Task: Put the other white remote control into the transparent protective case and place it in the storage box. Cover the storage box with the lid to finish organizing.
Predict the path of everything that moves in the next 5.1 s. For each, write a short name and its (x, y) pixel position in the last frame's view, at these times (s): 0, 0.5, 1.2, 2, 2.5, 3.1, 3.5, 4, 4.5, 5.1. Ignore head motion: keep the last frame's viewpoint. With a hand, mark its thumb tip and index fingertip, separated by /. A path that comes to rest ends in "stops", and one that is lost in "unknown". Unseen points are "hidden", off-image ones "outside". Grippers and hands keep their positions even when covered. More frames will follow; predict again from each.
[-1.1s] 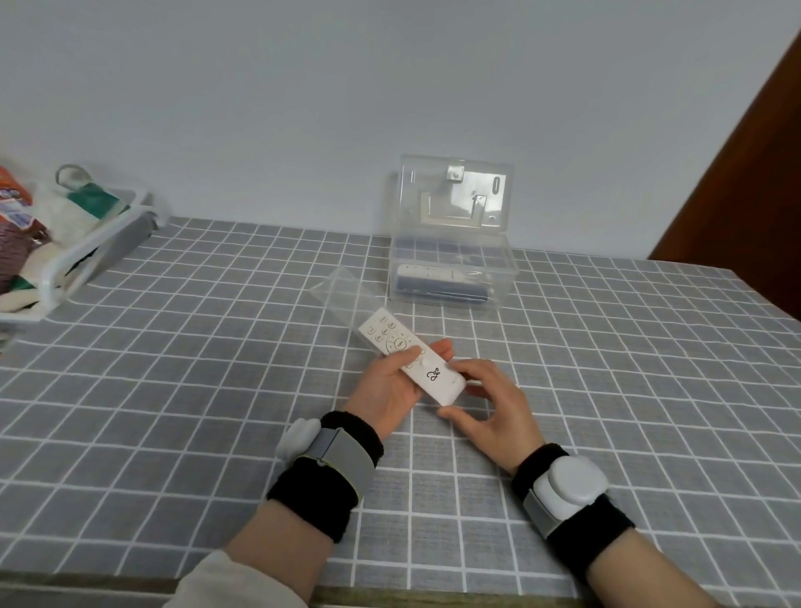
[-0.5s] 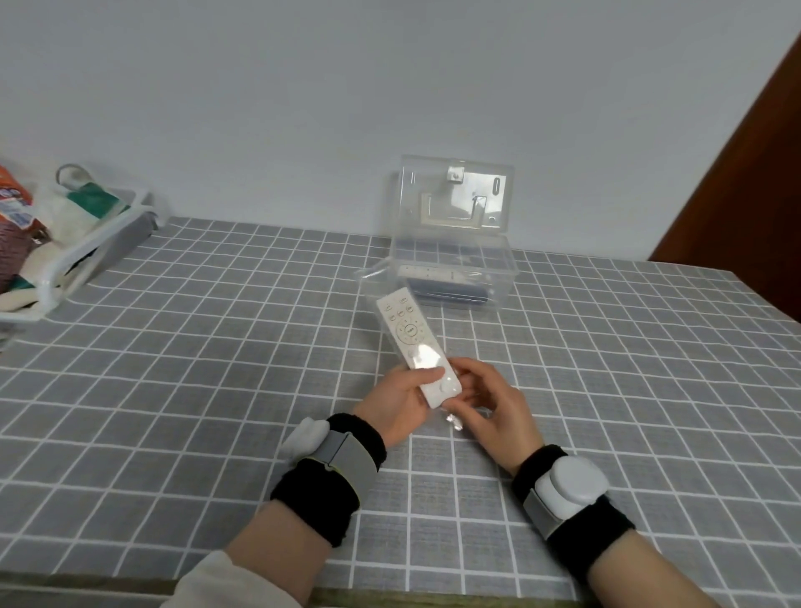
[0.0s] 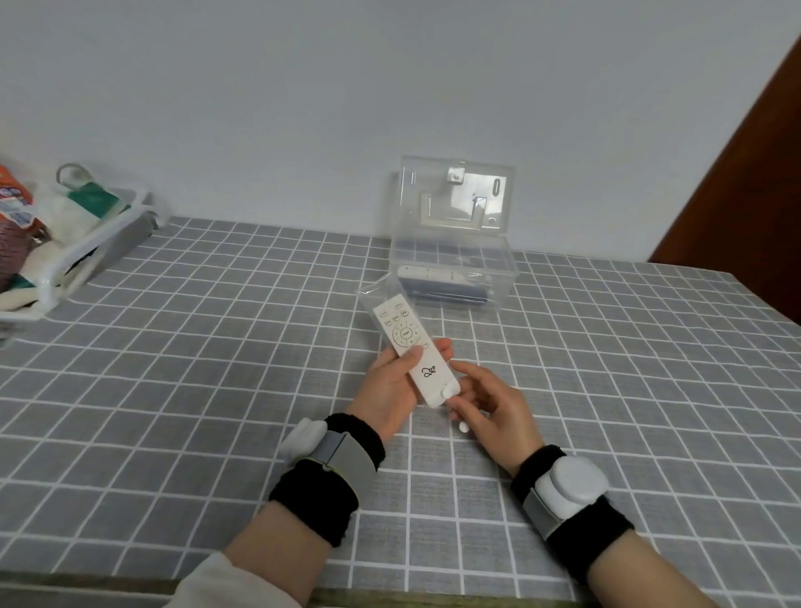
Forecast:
white remote control: (417, 350) (423, 343) (422, 343) (402, 325) (410, 327) (416, 329) (418, 334) (405, 329) (471, 217) (437, 258)
transparent protective sleeve: (412, 345) (424, 348) (427, 352) (406, 336) (414, 339) (420, 342) (422, 347) (415, 342) (478, 223) (444, 259)
left hand: (421, 346)/(427, 329) (439, 361)/(451, 342) (440, 365)/(443, 344) (424, 348)/(419, 321) (430, 356)/(428, 327) (439, 361)/(436, 329) (442, 366)/(439, 334) (398, 335)/(403, 320) (391, 264)/(393, 259) (396, 247)/(405, 233)
right hand: (448, 398)/(447, 362) (452, 395)/(449, 354) (449, 395)/(448, 358) (432, 399)/(431, 394) (434, 399)/(444, 385) (438, 397)/(464, 394) (443, 402)/(472, 398) (443, 389)/(449, 361) (501, 249)/(504, 236) (472, 261)/(468, 259)

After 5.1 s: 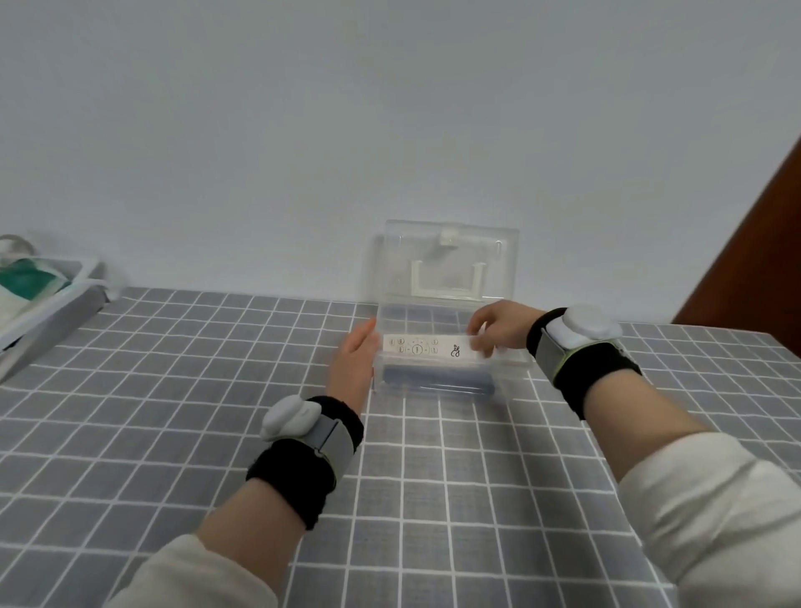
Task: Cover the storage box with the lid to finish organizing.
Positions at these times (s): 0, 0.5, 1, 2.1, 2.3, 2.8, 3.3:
clear storage box lid: (449, 263) (449, 263) (449, 263) (452, 321) (452, 321) (453, 322) (449, 293)
left hand: (380, 333)/(390, 318) (380, 336)/(378, 317) (380, 334)/(378, 317) (382, 319)/(389, 323) (389, 317)/(395, 295) (451, 361)/(422, 302) (446, 326)/(413, 278)
right hand: (473, 345)/(469, 341) (473, 338)/(469, 340) (513, 271)/(518, 270) (499, 339)/(507, 313) (498, 341)/(499, 326) (487, 368)/(498, 327) (488, 333)/(496, 297)

